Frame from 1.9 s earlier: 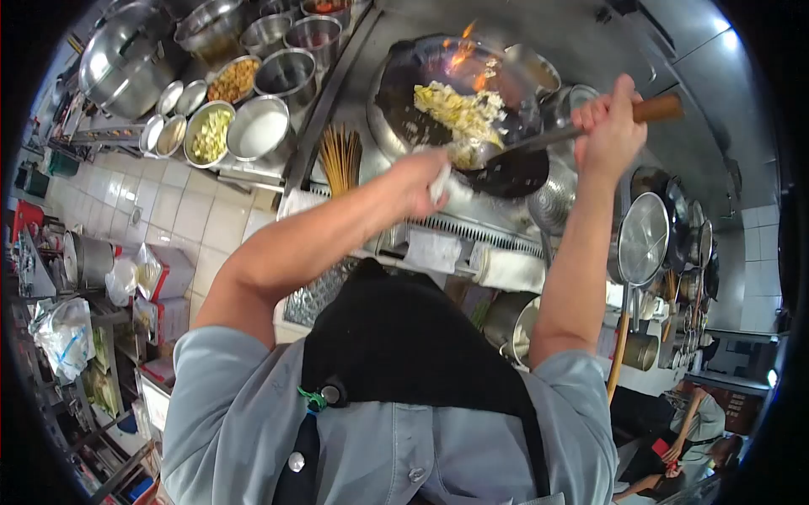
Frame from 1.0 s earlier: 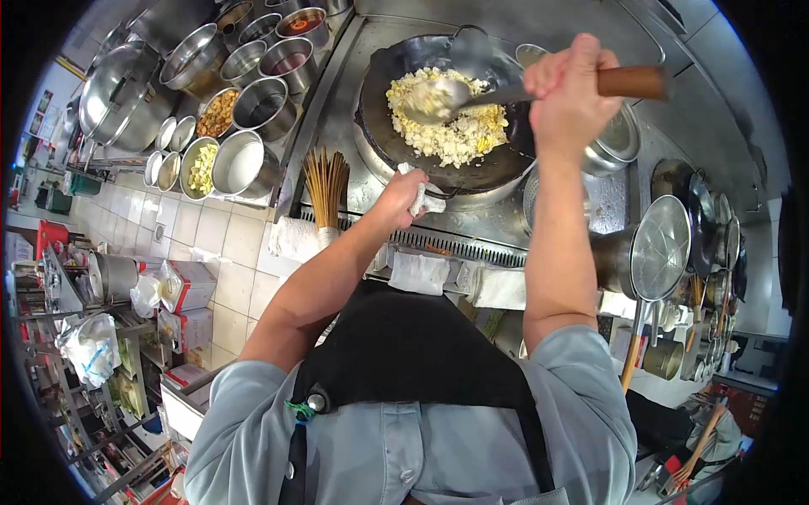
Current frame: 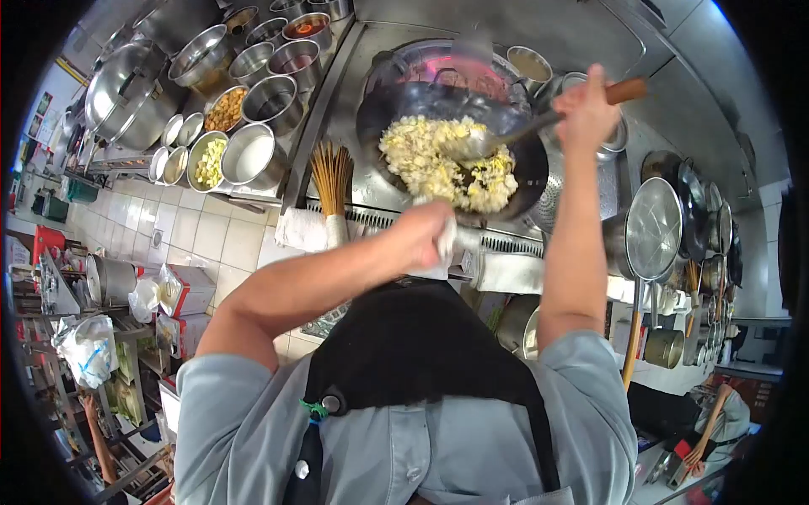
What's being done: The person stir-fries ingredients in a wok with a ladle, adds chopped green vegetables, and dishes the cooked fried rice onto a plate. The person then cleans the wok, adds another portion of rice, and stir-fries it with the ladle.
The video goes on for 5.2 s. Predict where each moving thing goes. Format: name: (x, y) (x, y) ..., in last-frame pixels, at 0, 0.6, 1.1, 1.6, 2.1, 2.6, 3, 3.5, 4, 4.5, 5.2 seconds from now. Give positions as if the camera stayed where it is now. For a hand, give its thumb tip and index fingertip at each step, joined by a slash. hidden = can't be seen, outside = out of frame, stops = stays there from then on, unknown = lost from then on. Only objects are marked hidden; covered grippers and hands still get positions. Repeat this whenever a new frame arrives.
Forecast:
black wok: (453, 151) (441, 141) (443, 120) (456, 108) (456, 108) (456, 108) (456, 108) (456, 108) (467, 110) (445, 170) (428, 202)
steel ladle with wooden handle: (537, 124) (526, 128) (531, 126) (528, 95) (511, 63) (490, 67) (484, 64) (546, 97) (515, 124) (501, 216) (430, 317)
crumpled white cloth: (447, 237) (406, 239) (405, 214) (417, 202) (310, 231) (311, 230) (308, 231) (346, 214) (448, 190) (421, 272) (407, 293)
egg fried rice: (446, 162) (448, 118) (452, 84) (460, 101) (472, 104) (460, 111) (464, 114) (490, 114) (465, 113) (441, 185) (409, 230)
left hand: (455, 211)/(454, 212) (418, 220)/(421, 220) (411, 193)/(413, 187) (415, 168)/(420, 180) (305, 205)/(301, 209) (310, 200)/(287, 214) (305, 205)/(291, 212) (328, 188)/(343, 186) (446, 168)/(448, 173) (418, 248)/(424, 248) (409, 277)/(414, 263)
right hand: (595, 71)/(587, 91) (589, 79)/(579, 102) (610, 75)/(596, 99) (572, 39)/(568, 63) (536, 12)/(534, 37) (509, 12)/(508, 27) outside/(491, 19) (569, 44)/(568, 70) (526, 103)/(523, 124) (544, 184)/(535, 208) (471, 274)/(474, 294)

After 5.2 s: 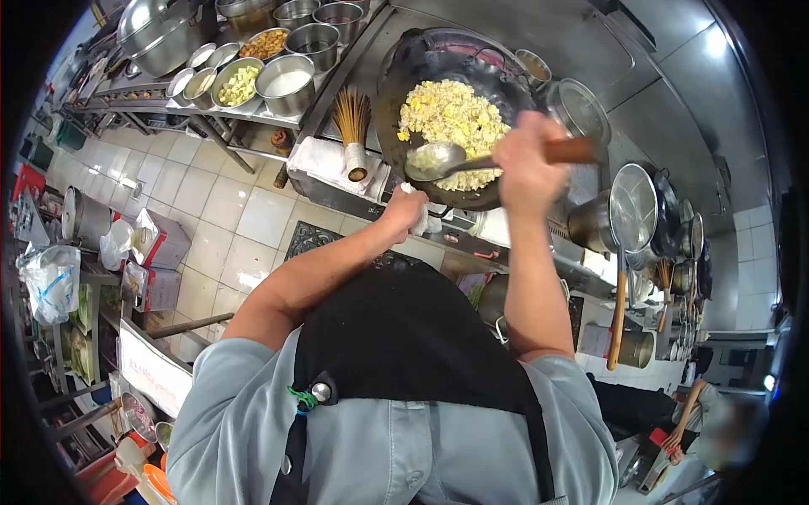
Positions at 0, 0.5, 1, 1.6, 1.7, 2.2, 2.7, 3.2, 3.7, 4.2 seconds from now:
steel ladle with wooden handle: (490, 160) (515, 137) (547, 155) (560, 160) (551, 164) (549, 136) (571, 113) (531, 97) (525, 76) (488, 91)
left hand: (427, 198)/(430, 190) (426, 203)/(429, 194) (427, 199)/(427, 192) (427, 200)/(428, 190) (426, 198)/(426, 189) (421, 199)/(422, 189) (422, 198)/(423, 188) (422, 195)/(420, 182) (421, 195)/(418, 180) (418, 189)/(416, 176)
right hand: (531, 113)/(528, 140) (545, 112)/(545, 136) (588, 115)/(584, 139) (604, 115)/(599, 143) (585, 123)/(584, 148) (604, 91)/(598, 111) (624, 77)/(616, 98) (573, 46)/(571, 65) (574, 30)/(569, 51) (516, 42)/(516, 64)

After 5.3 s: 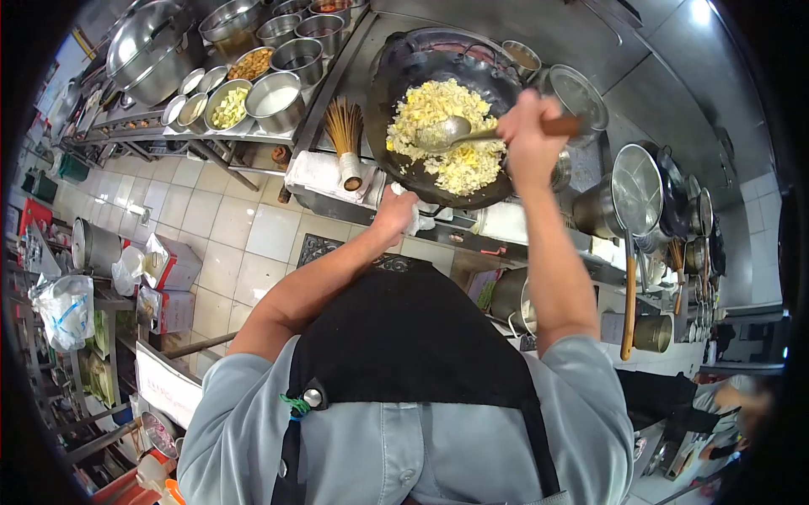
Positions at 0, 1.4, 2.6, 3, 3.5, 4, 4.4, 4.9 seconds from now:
steel ladle with wooden handle: (487, 134) (527, 121) (480, 79) (471, 123) (478, 131) (488, 131) (550, 150) (521, 147)
right hand: (530, 90)/(530, 115) (571, 74)/(570, 96) (511, 21)/(511, 46) (493, 83)/(498, 111) (501, 79)/(507, 104) (527, 74)/(527, 106) (580, 87)/(579, 113) (563, 119)/(561, 138)

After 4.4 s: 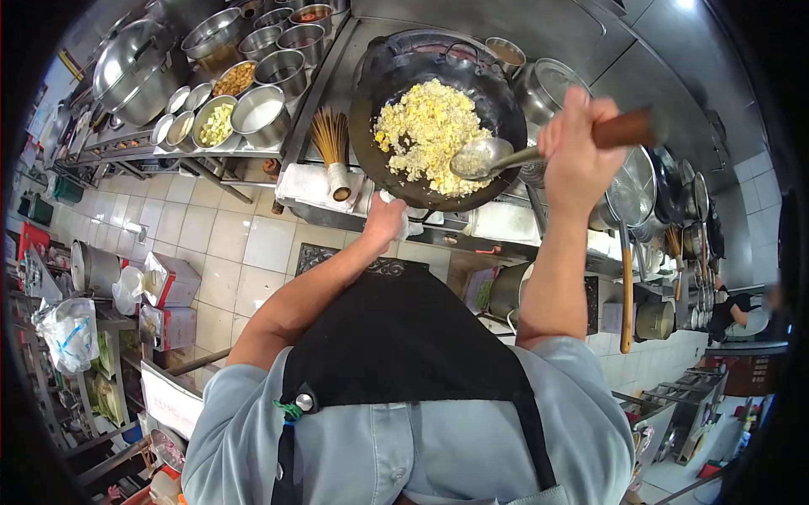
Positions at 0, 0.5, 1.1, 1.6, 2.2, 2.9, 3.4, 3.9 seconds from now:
steel ladle with wooden handle: (531, 153) (501, 148) (493, 109) (499, 96) (457, 93) (477, 173) (532, 136) (483, 117)
right hand: (559, 85)/(559, 112) (546, 117)/(545, 137) (559, 61)/(552, 81) (543, 32)/(543, 52) (491, 40)/(492, 60) (492, 149)/(500, 168) (593, 86)/(586, 111) (535, 74)/(532, 99)

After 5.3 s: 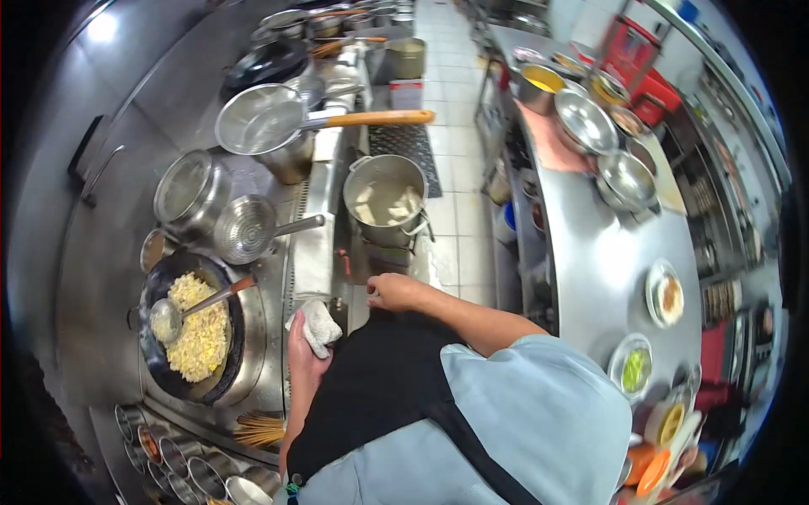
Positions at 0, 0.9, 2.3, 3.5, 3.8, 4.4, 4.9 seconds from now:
crumpled white cloth: (319, 326) (473, 352) (336, 368) (568, 366) (569, 374) (448, 366) outside
small steel bowl: (633, 367) (639, 376) (317, 315) (660, 358) (669, 371) stops
chopped green vegetables: (632, 370) (651, 390) hidden hidden hidden hidden (183, 338)
left hand: (297, 311)/(311, 307) (476, 337)/(482, 343) (324, 352)/(316, 341) (575, 373)/(577, 352) (577, 379)/(577, 361) (458, 360)/(468, 338) outside
right hand: (369, 305)/(372, 293) (642, 389)/(646, 396) (507, 302)/(493, 303) (665, 390)/(666, 390) (641, 384)/(644, 377) (488, 378)/(491, 366) (388, 327)/(390, 324)

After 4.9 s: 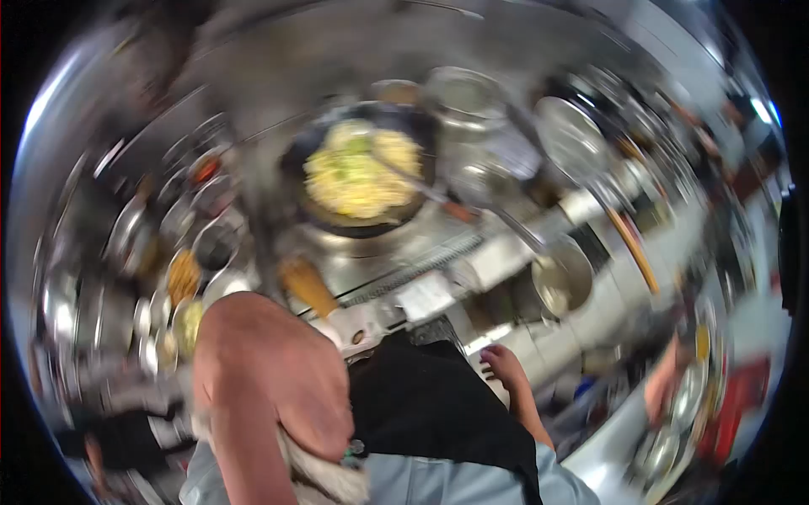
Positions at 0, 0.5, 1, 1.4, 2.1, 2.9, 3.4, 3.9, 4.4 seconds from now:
steel ladle with wooden handle: (407, 177) (407, 177) (407, 177) (407, 177) (400, 173) (395, 168) (412, 193) (452, 211) (426, 162)
crumpled white cloth: (316, 477) outside hidden hidden hidden hidden (390, 452) (353, 417) (402, 386)
egg fried rice: (362, 179) (362, 179) (362, 179) (362, 179) (362, 179) (362, 179) (370, 174) stops
left hand: (225, 470)/(303, 501) outside unknown
right hand: (482, 353)/(481, 352) (470, 300)/(473, 303) (443, 297)/(448, 294) (450, 302)/(454, 298) (471, 232)/(460, 219) (428, 189)/(417, 198) (461, 246)/(467, 240) (530, 258)/(518, 244) (465, 201)/(466, 200)

